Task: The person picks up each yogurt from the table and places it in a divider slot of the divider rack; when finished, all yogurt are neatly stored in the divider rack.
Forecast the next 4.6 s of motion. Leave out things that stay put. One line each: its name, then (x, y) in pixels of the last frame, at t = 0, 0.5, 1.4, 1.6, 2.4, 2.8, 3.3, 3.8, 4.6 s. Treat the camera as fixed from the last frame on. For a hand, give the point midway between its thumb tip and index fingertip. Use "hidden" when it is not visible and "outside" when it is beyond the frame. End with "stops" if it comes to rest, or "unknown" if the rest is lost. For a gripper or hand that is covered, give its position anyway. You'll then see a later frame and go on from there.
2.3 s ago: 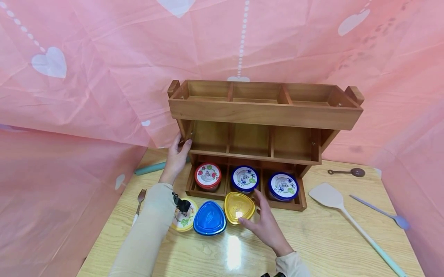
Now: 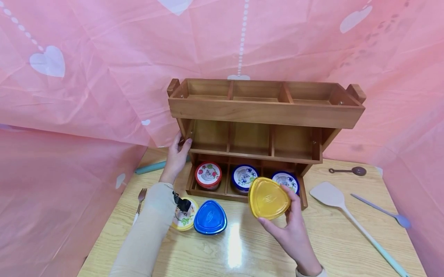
yogurt cup with yellow triangular lid: (268, 199) (293, 182) (307, 153) (308, 149) (305, 144) (303, 141) (303, 141) stops
right hand: (278, 201) (304, 189) (317, 160) (318, 155) (314, 144) (312, 139) (311, 139) (312, 143) (318, 160)

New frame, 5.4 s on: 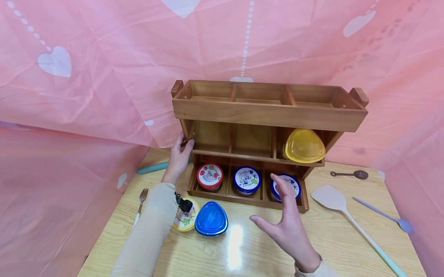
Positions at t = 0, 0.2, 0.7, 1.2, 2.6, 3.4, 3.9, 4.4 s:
right hand: (268, 197) (254, 204) (239, 210) (231, 211) (218, 217) (216, 217) (218, 218) (224, 218)

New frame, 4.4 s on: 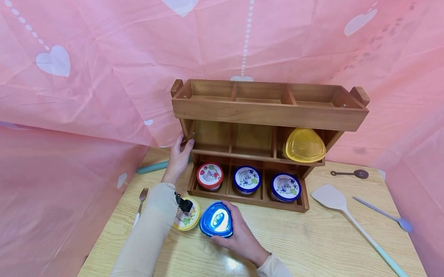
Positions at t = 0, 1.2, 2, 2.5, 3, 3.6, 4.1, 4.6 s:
yogurt cup with blue triangular lid: (216, 221) (234, 204) (250, 173) (253, 157) (256, 143) (256, 139) (253, 138) (250, 139)
right hand: (224, 218) (242, 201) (260, 172) (264, 154) (267, 140) (268, 134) (264, 134) (261, 135)

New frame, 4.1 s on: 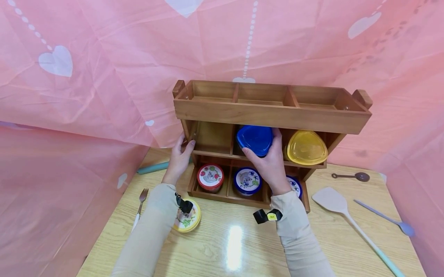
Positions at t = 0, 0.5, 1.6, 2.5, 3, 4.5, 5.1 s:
right hand: (265, 135) (263, 137) (265, 139) (264, 159) (246, 186) (212, 210) (205, 213)

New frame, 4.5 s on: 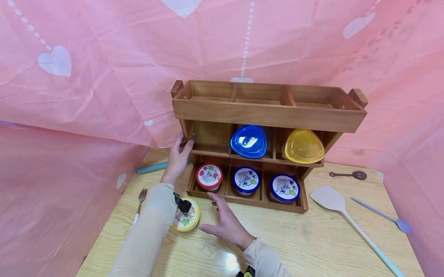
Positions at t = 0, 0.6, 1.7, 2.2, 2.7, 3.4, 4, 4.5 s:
yogurt cup with round yellow-rimmed picture lid: (185, 215) (185, 215) (184, 214) (184, 214) (183, 214) (189, 212) (201, 210) (204, 200)
right hand: (211, 209) (204, 212) (194, 213) (191, 213) (191, 213) (198, 212) (211, 209) (215, 200)

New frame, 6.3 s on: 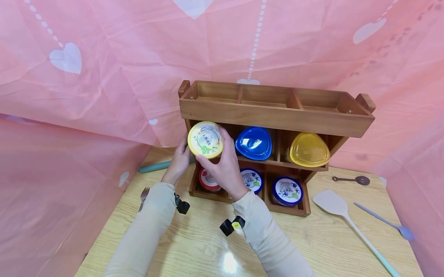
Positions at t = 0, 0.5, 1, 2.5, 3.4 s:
right hand: (215, 141) (216, 136) (217, 136) (217, 139) (224, 169)

